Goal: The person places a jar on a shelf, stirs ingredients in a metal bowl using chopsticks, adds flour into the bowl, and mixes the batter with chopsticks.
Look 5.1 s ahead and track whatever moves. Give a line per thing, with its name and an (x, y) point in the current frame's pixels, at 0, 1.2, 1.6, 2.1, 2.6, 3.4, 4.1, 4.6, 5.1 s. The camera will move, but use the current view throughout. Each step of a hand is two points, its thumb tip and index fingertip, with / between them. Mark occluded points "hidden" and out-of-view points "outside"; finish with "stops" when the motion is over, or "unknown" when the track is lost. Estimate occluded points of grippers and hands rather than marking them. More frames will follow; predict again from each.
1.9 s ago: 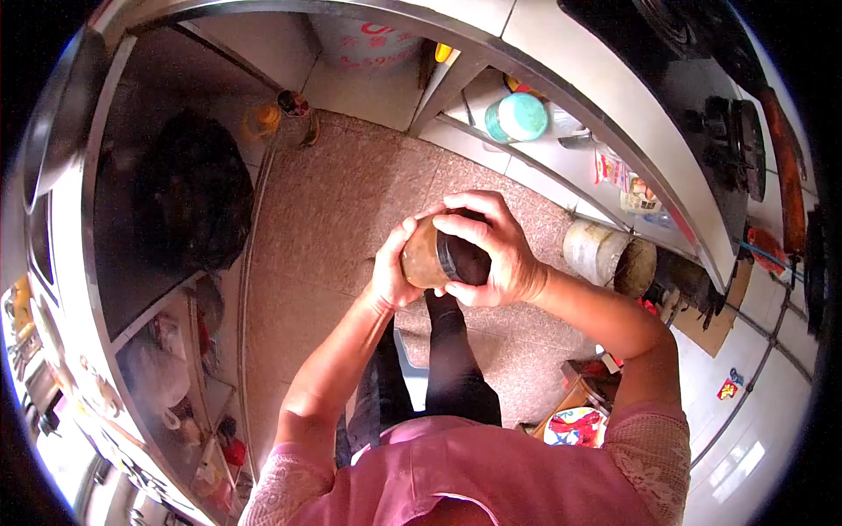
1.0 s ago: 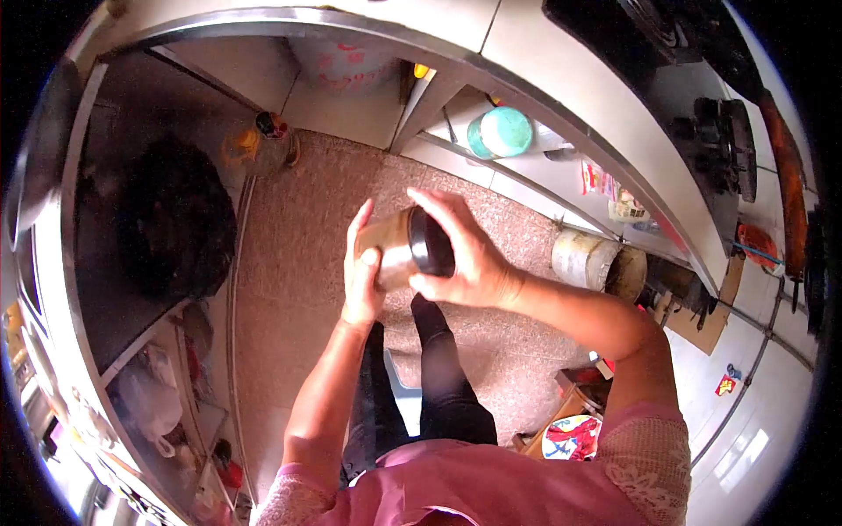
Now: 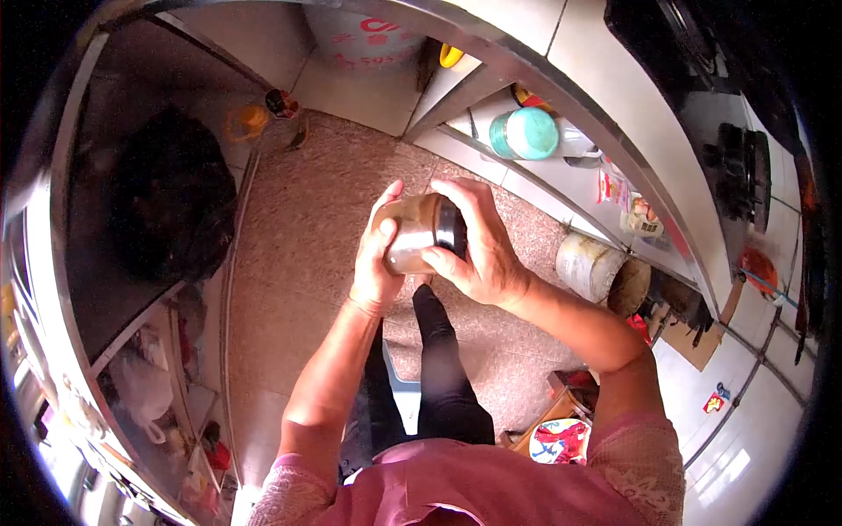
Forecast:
jar with black lid: (420, 234) (488, 126) hidden hidden hidden hidden hidden hidden hidden
left hand: (388, 218)/(399, 186) (370, 228)/(375, 218) (338, 306)/(343, 304) (342, 321)/(346, 314) (348, 374)/(355, 356) (204, 40)/(215, 40) outside unknown
right hand: (423, 255)/(447, 177) (491, 110)/(506, 89) (482, 86)/(491, 75) (508, 175)/(515, 158) unknown

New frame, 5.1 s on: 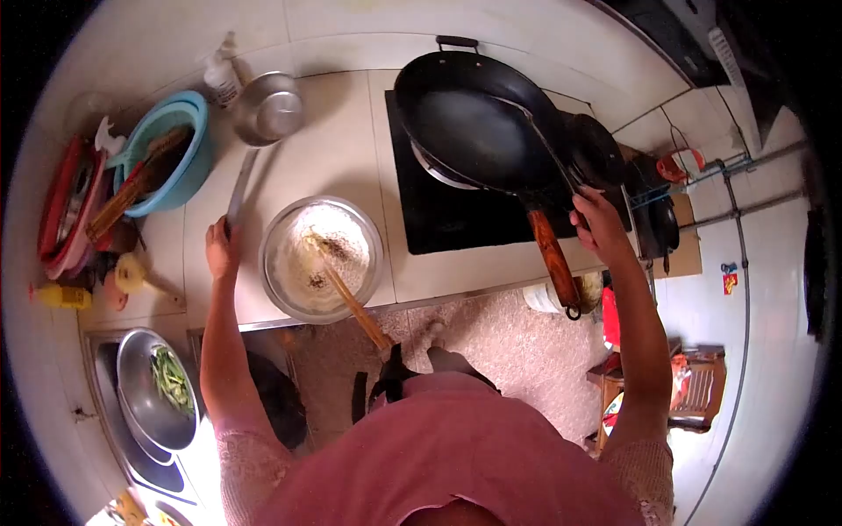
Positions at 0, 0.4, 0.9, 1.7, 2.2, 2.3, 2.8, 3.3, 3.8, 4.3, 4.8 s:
metal mixing bowl of batter: (321, 259) (321, 259) (321, 259) (332, 277) (407, 374) (398, 396) (380, 446) (354, 484) (354, 500) (352, 494) (351, 483)
pair of wooden chopsticks: (350, 297) (350, 297) (350, 297) (358, 314) (439, 342) (457, 363) (397, 411) (371, 429) (387, 432) (397, 436) (389, 474)
metal spatula with dark red handle: (549, 149) (563, 147) (397, 194) (380, 213) stops
long-handled steel ladle: (259, 135) (243, 147) (226, 319) stops
left hand: (234, 228)/(226, 217) (225, 245)/(209, 238) (290, 323)/(294, 317) (319, 324)/(320, 315) (402, 418)/(399, 403) (395, 436)/(391, 421) (380, 482)/(365, 467) (363, 513)/(348, 498) (365, 525)/(346, 510) (364, 519)/(349, 504) (363, 510)/(352, 495)
right hand: (579, 197)/(574, 194) (598, 188)/(580, 190) (423, 260)/(433, 238) (367, 363)/(356, 350) (449, 369)/(445, 364) (465, 385)/(461, 382) (398, 454)/(394, 441) (365, 479)/(362, 467) (374, 481)/(377, 470) (384, 481)/(387, 471) (378, 517)/(383, 510)

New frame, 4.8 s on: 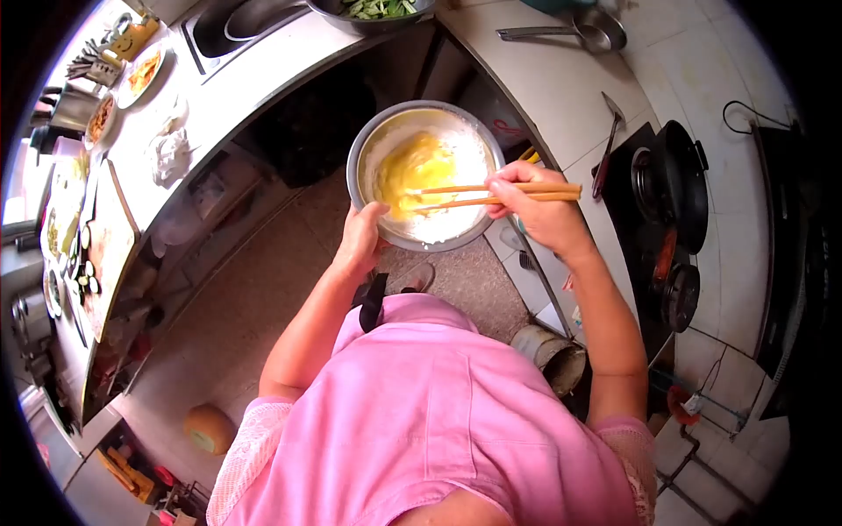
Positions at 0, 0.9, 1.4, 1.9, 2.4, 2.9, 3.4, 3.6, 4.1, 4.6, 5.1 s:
metal mixing bowl of batter: (425, 175) (422, 178) (424, 177) (426, 173) (433, 177) (436, 180) (402, 177) (415, 168) (422, 174) (414, 167) (393, 149)
pair of wooden chopsticks: (496, 195) (515, 170) (502, 131) (499, 122) (486, 118) (474, 113) (522, 156) (469, 157) (490, 153) (480, 150) (452, 116)
left hand: (386, 205)/(387, 191) (378, 189)/(378, 181) (375, 188)/(376, 177) (376, 184)/(377, 177) (383, 189)/(379, 177) (383, 192)/(383, 181) (355, 193)/(356, 182) (370, 189)/(379, 185) (375, 187)/(375, 183) (370, 184)/(362, 173) (343, 171)/(342, 160)
right hand: (491, 179)/(491, 186) (496, 165)/(493, 165) (490, 119)/(486, 124) (490, 109)/(483, 115) (477, 111)/(475, 117) (471, 98)/(465, 107) (524, 139)/(521, 142) (470, 149)/(466, 147) (488, 143)/(483, 144) (486, 138)/(479, 141) (467, 96)/(459, 98)

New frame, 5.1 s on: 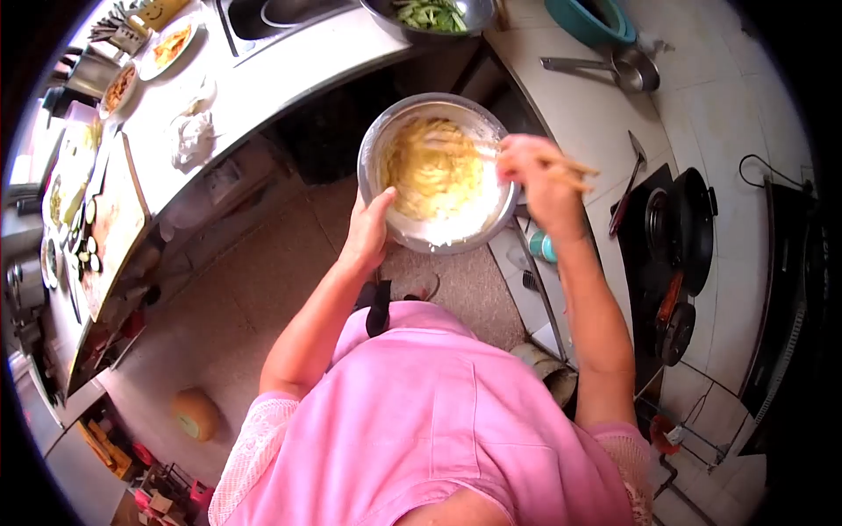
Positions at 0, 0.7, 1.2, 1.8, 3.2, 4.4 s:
metal mixing bowl of batter: (438, 172) (379, 82) (308, 23) outside outside outside
pair of wooden chopsticks: (513, 158) (447, 71) outside outside outside outside
left hand: (388, 189)/(384, 175) (328, 99)/(330, 97) (266, 45)/(277, 52) (232, 9)/(249, 10) outside outside/(256, 3)
right hand: (533, 142)/(521, 140) (477, 57)/(467, 62) outside outside outside outside

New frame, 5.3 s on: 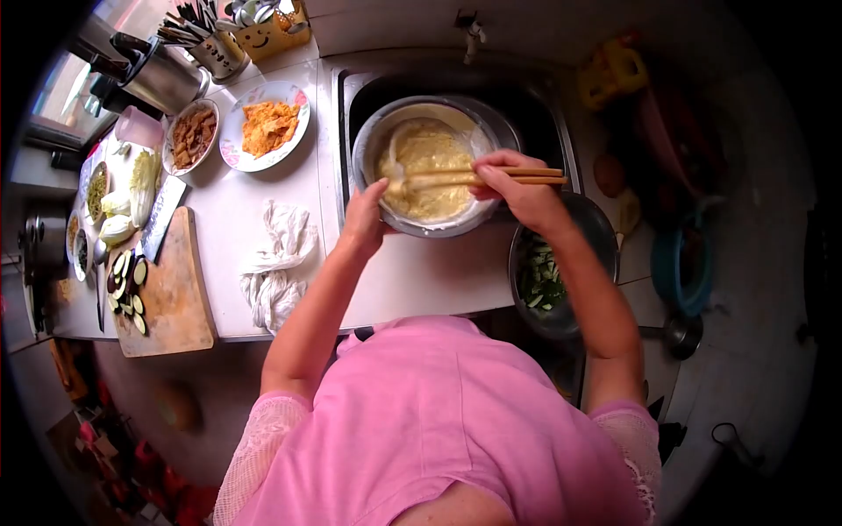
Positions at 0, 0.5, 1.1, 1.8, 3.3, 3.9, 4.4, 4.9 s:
pair of wooden chopsticks: (484, 178) (506, 152) (484, 172) (522, 158) (485, 132) (500, 131) (466, 126) (466, 141)
left hand: (379, 179)/(390, 179) (386, 180)/(391, 179) (380, 182)/(376, 170) (371, 181)/(372, 171) (370, 178)/(382, 177) (366, 183)/(378, 178) (376, 183)/(379, 173) (379, 187)/(386, 183)
right hand: (505, 158)/(496, 160) (507, 141)/(500, 140) (484, 167)/(476, 166) (520, 148)/(511, 149) (485, 126)/(480, 130) (492, 127)/(485, 133) (467, 118)/(460, 122) (444, 147)/(440, 147)

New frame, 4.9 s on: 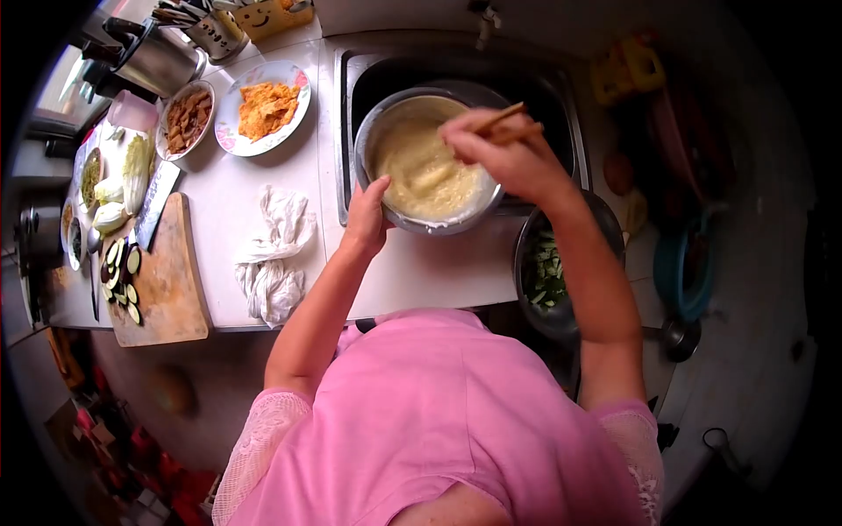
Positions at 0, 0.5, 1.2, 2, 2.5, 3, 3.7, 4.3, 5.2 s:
metal mixing bowl of batter: (430, 160) (414, 159) (428, 163) (429, 166) (419, 159) (405, 159) (413, 170) (409, 196) (410, 189)
pair of wooden chopsticks: (484, 134) (489, 166) (472, 121) (471, 149) (482, 167) (504, 180) (484, 142) (474, 178) (470, 184)
left hand: (383, 176)/(390, 171) (370, 179)/(380, 175) (380, 178)/(387, 173) (382, 183)/(392, 181) (377, 180)/(382, 171) (360, 178)/(378, 175) (360, 192)/(376, 189) (359, 216)/(368, 207) (356, 210)/(359, 197)
right hand: (458, 139)/(453, 138) (474, 159)/(468, 157) (469, 114)/(464, 120) (445, 149)/(439, 149) (456, 169)/(452, 165) (496, 166)/(490, 174) (486, 135)/(475, 131) (482, 161)/(468, 163) (466, 171)/(452, 168)

